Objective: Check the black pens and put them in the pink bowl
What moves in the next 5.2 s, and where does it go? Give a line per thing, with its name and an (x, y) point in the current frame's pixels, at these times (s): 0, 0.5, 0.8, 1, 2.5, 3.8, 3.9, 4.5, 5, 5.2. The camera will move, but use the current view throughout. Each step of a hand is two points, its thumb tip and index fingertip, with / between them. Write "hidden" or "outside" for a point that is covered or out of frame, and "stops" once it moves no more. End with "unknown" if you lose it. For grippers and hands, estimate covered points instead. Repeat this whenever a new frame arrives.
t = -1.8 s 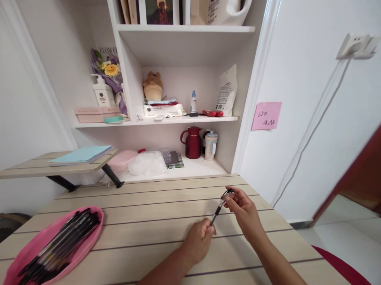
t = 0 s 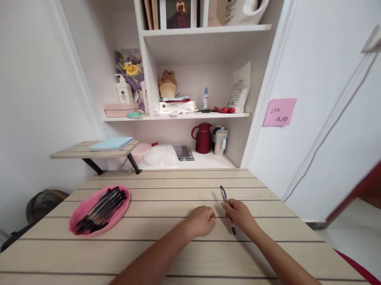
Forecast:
black pen: (227, 209) (216, 220) (214, 224) (214, 227) hidden hidden hidden hidden hidden hidden
left hand: (215, 221)/(215, 224) (184, 247)/(185, 243) (124, 220)/(127, 212) (92, 214)/(91, 209) (120, 241)/(118, 243) (158, 194)/(159, 173) (158, 194)/(159, 175) (111, 199)/(105, 187) (81, 226)/(79, 228) (85, 231)/(87, 227)
right hand: (223, 203)/(227, 213) (219, 227)/(223, 230) (217, 231)/(222, 233) (215, 233)/(221, 239) (180, 264)/(187, 267) (221, 190)/(235, 171) (222, 191)/(234, 173) (212, 206)/(208, 201) (215, 254)/(211, 255) (216, 255)/(212, 251)

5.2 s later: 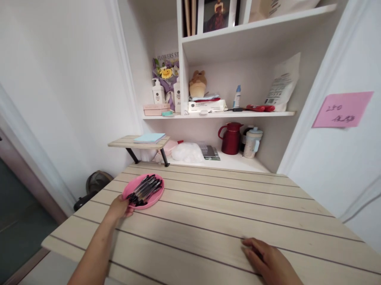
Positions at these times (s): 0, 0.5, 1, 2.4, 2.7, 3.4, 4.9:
pink bowl of black pens: (143, 191) (164, 197) (173, 194) stops
left hand: (132, 202)/(133, 200) (151, 198)/(153, 191) (156, 186)/(157, 191) (207, 169)/(208, 187) (207, 170)/(208, 187) (172, 191)/(174, 190) (247, 215)/(244, 219)
right hand: (247, 248)/(241, 245) (246, 248)/(240, 245) (246, 248)/(237, 245) (263, 173)/(257, 188) unknown

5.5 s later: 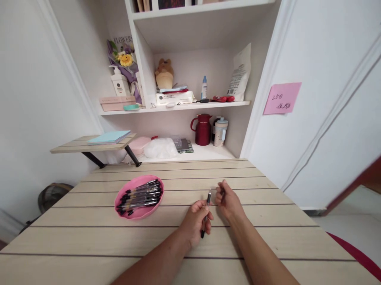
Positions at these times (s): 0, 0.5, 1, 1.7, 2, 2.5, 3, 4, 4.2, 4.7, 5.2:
black pen: (206, 214) (203, 215) (202, 216) (202, 216) (202, 216) (202, 216) (199, 205) (238, 173) (240, 175) stops
clear and black pen cap: (222, 190) hidden hidden hidden hidden hidden (208, 201) (240, 171) (244, 171) stops
left hand: (211, 207)/(211, 205) (210, 208)/(206, 206) (207, 206)/(204, 206) (207, 206)/(205, 207) (206, 205)/(205, 207) (207, 206)/(207, 207) (197, 198)/(197, 195) (205, 203)/(205, 203) stops
right hand: (223, 182)/(221, 186) (204, 188)/(208, 196) (204, 189)/(206, 195) (205, 189)/(204, 195) (205, 190)/(204, 195) (206, 189)/(205, 192) (198, 202)/(204, 205) (238, 174)/(240, 175) (240, 173)/(242, 175) (245, 170)/(246, 171) (245, 170)/(247, 172)

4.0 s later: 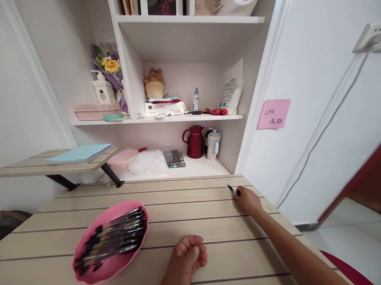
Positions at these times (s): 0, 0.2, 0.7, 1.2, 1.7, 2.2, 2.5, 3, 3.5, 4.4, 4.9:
right hand: (236, 196)/(238, 197) (238, 194)/(240, 197) (242, 190)/(244, 192) (243, 190)/(245, 192) (240, 185)/(241, 187) (247, 197)/(249, 201) (246, 197)/(247, 200) (250, 202)/(256, 208) (250, 205)/(254, 208) (250, 204)/(252, 207) (247, 201)/(251, 204)

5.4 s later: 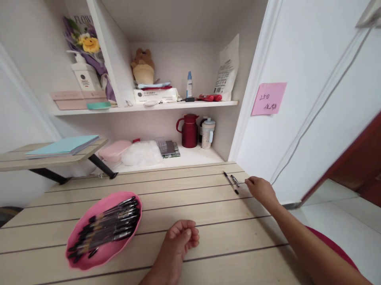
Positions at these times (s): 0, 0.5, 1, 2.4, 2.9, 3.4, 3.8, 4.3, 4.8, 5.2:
black pen: hidden hidden hidden (194, 255) (194, 260) (196, 260) (197, 262) stops
clear and black pen cap: hidden hidden hidden (201, 231) (227, 213) (257, 204) (251, 201) (249, 200) (249, 207) (254, 214)
left hand: (194, 230)/(194, 227) (123, 214)/(131, 199) (110, 220)/(111, 218) (204, 250)/(206, 242) (202, 254)/(206, 238) (204, 253)/(207, 240) (205, 254)/(208, 241) (205, 253)/(208, 243) (206, 254)/(209, 244) (207, 256)/(210, 245)
right hand: (247, 181)/(246, 187) (240, 257)/(249, 275) unknown

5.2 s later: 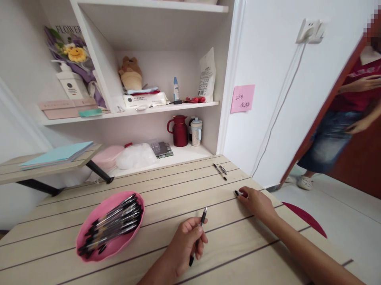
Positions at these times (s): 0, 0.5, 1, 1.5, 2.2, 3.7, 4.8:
small metal pen tip: (206, 209) (207, 210) (210, 213) (210, 216) (210, 216) (214, 205) (245, 206)
left hand: (205, 228)/(207, 222) (206, 229)/(208, 223) (209, 235)/(207, 231) (208, 233)/(207, 232) (208, 234)/(206, 233) (207, 230)/(207, 231) (205, 230)/(203, 213)
right hand: (241, 197)/(240, 194) (245, 196)/(245, 195) (211, 212)/(216, 219) (209, 214)/(210, 220) (208, 214)/(210, 219) (219, 204)/(219, 207) (244, 208)/(243, 208)

